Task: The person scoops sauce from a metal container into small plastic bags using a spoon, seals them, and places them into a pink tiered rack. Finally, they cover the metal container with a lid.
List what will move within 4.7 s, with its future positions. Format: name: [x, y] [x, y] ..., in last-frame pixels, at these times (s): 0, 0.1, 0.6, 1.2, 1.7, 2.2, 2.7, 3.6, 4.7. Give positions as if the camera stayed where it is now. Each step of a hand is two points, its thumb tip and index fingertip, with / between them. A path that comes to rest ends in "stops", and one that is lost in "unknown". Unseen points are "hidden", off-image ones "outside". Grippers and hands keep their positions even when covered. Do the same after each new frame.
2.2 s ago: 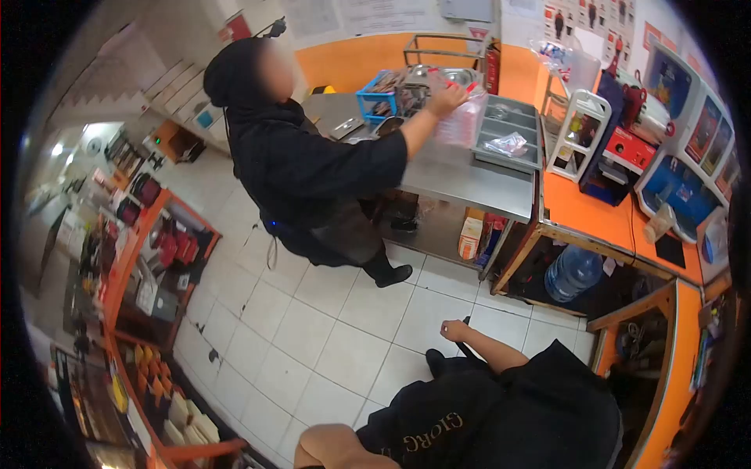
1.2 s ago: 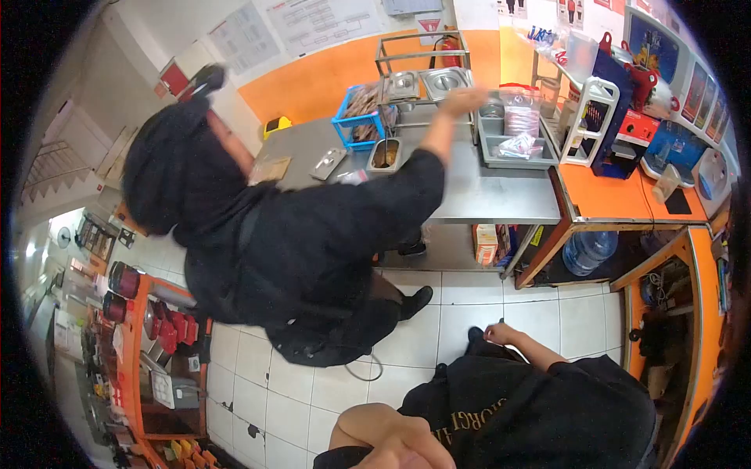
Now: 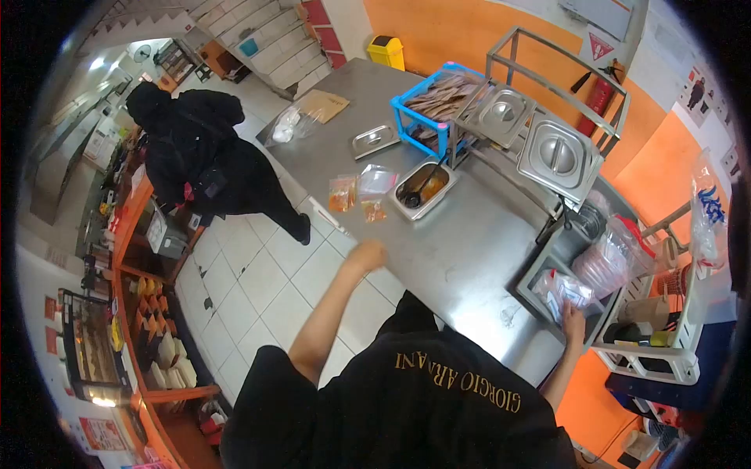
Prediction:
small clear zip bag: hidden hidden [375, 181] [375, 165] [378, 174] [359, 170] [369, 176] [392, 178] [361, 178]
left hand: [386, 253]/[382, 254] [381, 210]/[382, 204] [385, 183]/[381, 181] [372, 168]/[370, 162] [369, 173]/[372, 171] [359, 166]/[355, 166] [362, 177]/[367, 172] [379, 171]/[383, 161] [369, 187]/[368, 167]
right hand: [566, 297]/[565, 305] [567, 299]/[565, 309] [467, 232]/[468, 227] [384, 170]/[389, 172] [379, 178]/[380, 182] [413, 166]/[415, 169] [369, 172]/[371, 175] [409, 176]/[409, 169] [424, 177]/[432, 177]

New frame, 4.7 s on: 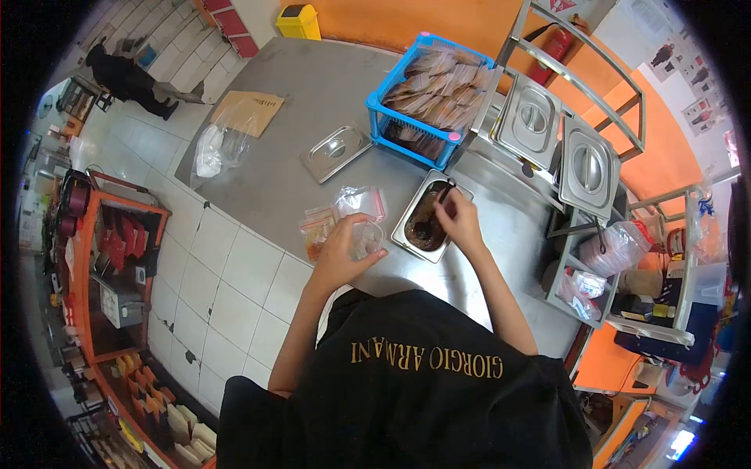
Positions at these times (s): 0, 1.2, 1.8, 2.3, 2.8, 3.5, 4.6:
black plastic ladle: [432, 216] [448, 211] [460, 222] [460, 224] [462, 227] [472, 220] [464, 225]
small clear zip bag: [366, 238] [360, 225] [363, 224] [364, 221] [370, 221] [409, 209] [433, 215]
left hand: [383, 250]/[369, 217] [374, 232]/[359, 201] [377, 233]/[358, 197] [377, 233]/[358, 201] [385, 233]/[367, 199] [411, 222]/[417, 188] [443, 228]/[448, 191]
right hand: [435, 206]/[443, 201] [449, 207]/[451, 207] [480, 217]/[478, 217] [483, 219]/[482, 219] [486, 222]/[484, 222] [496, 216]/[494, 215] [460, 222]/[461, 219]

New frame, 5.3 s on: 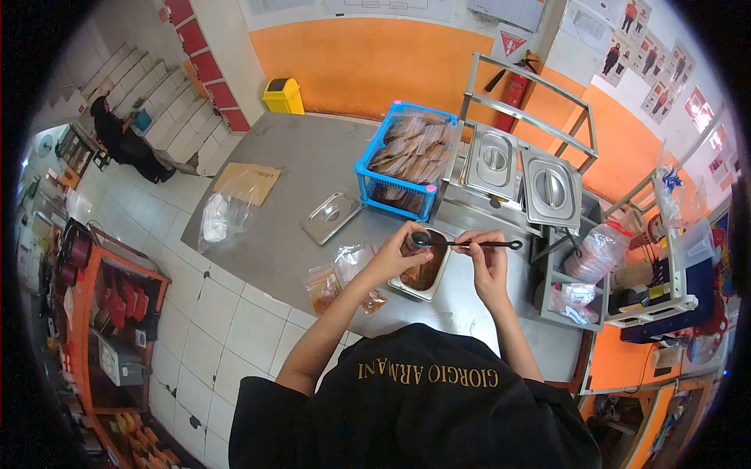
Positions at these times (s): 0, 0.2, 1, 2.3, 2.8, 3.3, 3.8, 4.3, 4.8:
black plastic ladle: [458, 244] [460, 242] [448, 259] [427, 236] stops
small clear zip bag: [413, 250] [415, 249] [399, 256] [400, 273] [389, 289] [323, 295] [358, 297] stops
left hand: [430, 254]/[424, 232] [431, 248]/[425, 227] [409, 236]/[404, 224] [398, 262]/[399, 242] [398, 274]/[397, 248] [351, 294]/[343, 274] [362, 302]/[363, 303] [356, 285]/[350, 281] [366, 294]/[359, 290]
right hand: [470, 240]/[473, 238] [479, 240]/[482, 238] [456, 256]/[467, 248] [432, 268]/[437, 264] [408, 276]/[414, 269] [405, 291]/[408, 286] [386, 306]/[403, 299] [405, 312]/[416, 312] [403, 315]/[411, 313]

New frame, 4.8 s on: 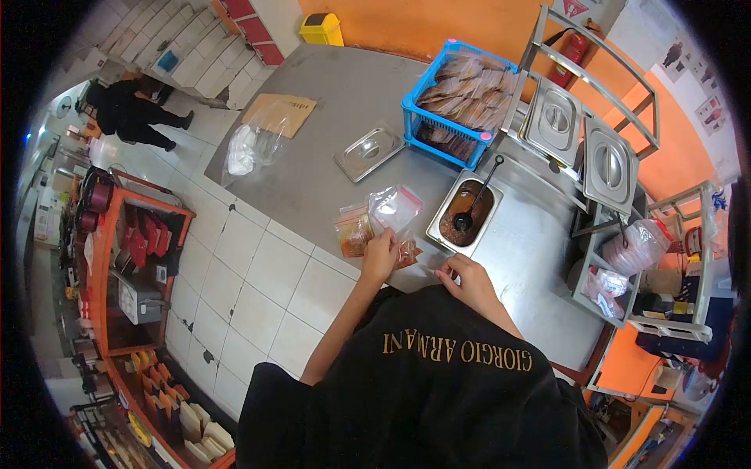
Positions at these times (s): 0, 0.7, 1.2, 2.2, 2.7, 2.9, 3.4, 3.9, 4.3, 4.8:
black plastic ladle: [478, 195] [478, 195] [478, 195] [478, 195] [478, 195] [478, 195] [478, 195] [478, 195] [481, 206] [483, 210]
small clear zip bag: [394, 251] [364, 250] stops
small clear zip bag: hidden [392, 207] [408, 204] [450, 216] [451, 222] [461, 224] [458, 227] [418, 229] [401, 224] [404, 222]
small zip bag of sauce: [406, 252] [376, 257] hidden hidden hidden hidden hidden hidden hidden hidden
left hand: [400, 241]/[393, 236] [395, 214]/[397, 204] [402, 201]/[405, 206] [448, 238]/[446, 231] [451, 233]/[445, 232] [449, 235]/[437, 238] [442, 219]/[429, 191] [435, 248]/[427, 210] [416, 237]/[403, 203] [416, 233]/[402, 201]
right hand: [438, 271]/[447, 270] [438, 275]/[443, 272] [447, 248]/[448, 239] [454, 241]/[457, 242] [463, 236]/[468, 239] [480, 233]/[487, 233] [476, 239]/[480, 222] [483, 184]/[497, 173] [475, 209]/[481, 204] [480, 220]/[479, 214]

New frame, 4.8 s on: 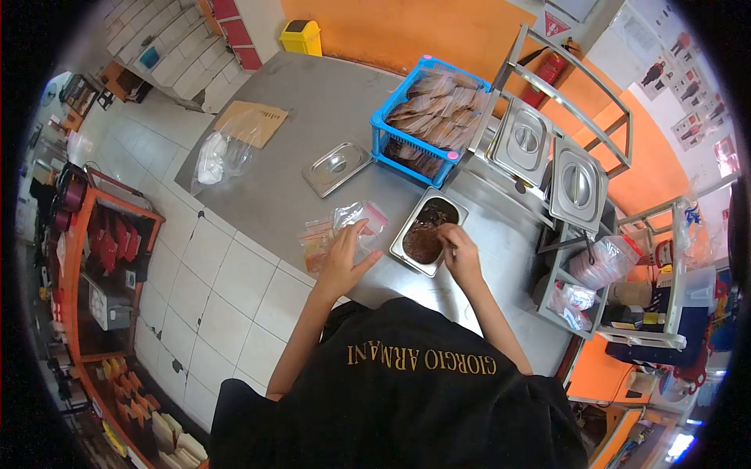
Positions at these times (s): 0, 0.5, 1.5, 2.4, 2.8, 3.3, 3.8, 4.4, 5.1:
black plastic ladle: [444, 234] [431, 247] [459, 252] [447, 255] [462, 250] [444, 255] [456, 252] [501, 237] [517, 246]
small clear zip bag: [367, 240] [369, 243] [376, 248] [379, 251] [374, 245] [381, 254] [382, 251] [422, 229] [434, 222]
left hand: [379, 251]/[365, 219] [381, 251]/[367, 224] [386, 249]/[379, 232] [390, 254]/[385, 240] [385, 252]/[377, 230] [392, 259]/[386, 242] [392, 256]/[385, 235] [425, 241]/[421, 208] [440, 236]/[433, 198]
right hand: [444, 238]/[443, 232] [436, 243]/[439, 239] [485, 237]/[478, 239] [464, 239]/[458, 241] [483, 244]/[476, 244] [446, 241]/[440, 244] [478, 247]/[470, 248] [530, 227]/[518, 226] [538, 227]/[524, 225]

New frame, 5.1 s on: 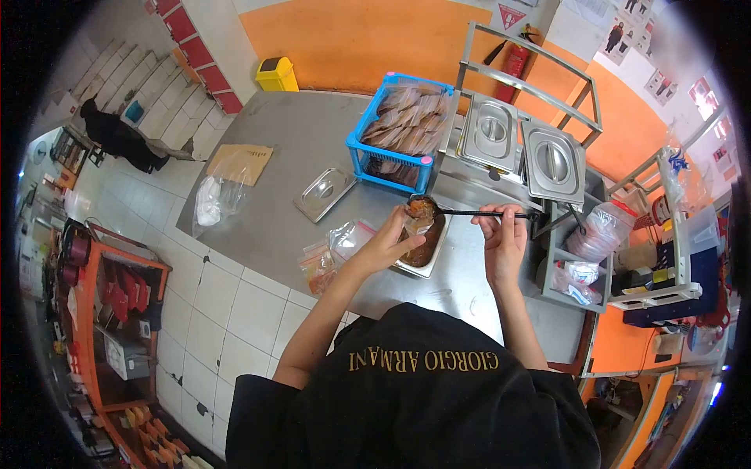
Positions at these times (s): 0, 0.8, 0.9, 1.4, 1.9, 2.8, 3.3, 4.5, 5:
black plastic ladle: [464, 212] [465, 217] [464, 219] [467, 220] [460, 219] [462, 229] [463, 228] hidden hidden
small clear zip bag: [417, 224] [414, 225] [413, 225] [413, 227] [413, 231] [408, 221] [410, 210] [398, 237] [416, 233]
left hand: [423, 235]/[412, 203] [423, 230]/[419, 201] [422, 229]/[418, 201] [422, 229]/[418, 198] [422, 232]/[421, 203] [423, 222]/[415, 190] [424, 216]/[411, 182] [379, 204]/[424, 191] [410, 230]/[419, 202]
right hand: [513, 207]/[499, 207] [516, 212]/[502, 213] [513, 216]/[500, 216] [519, 219]/[503, 220] [512, 208]/[497, 209] [503, 245]/[493, 235] [500, 256]/[495, 244] [403, 255]/[407, 231] [429, 229]/[428, 222]

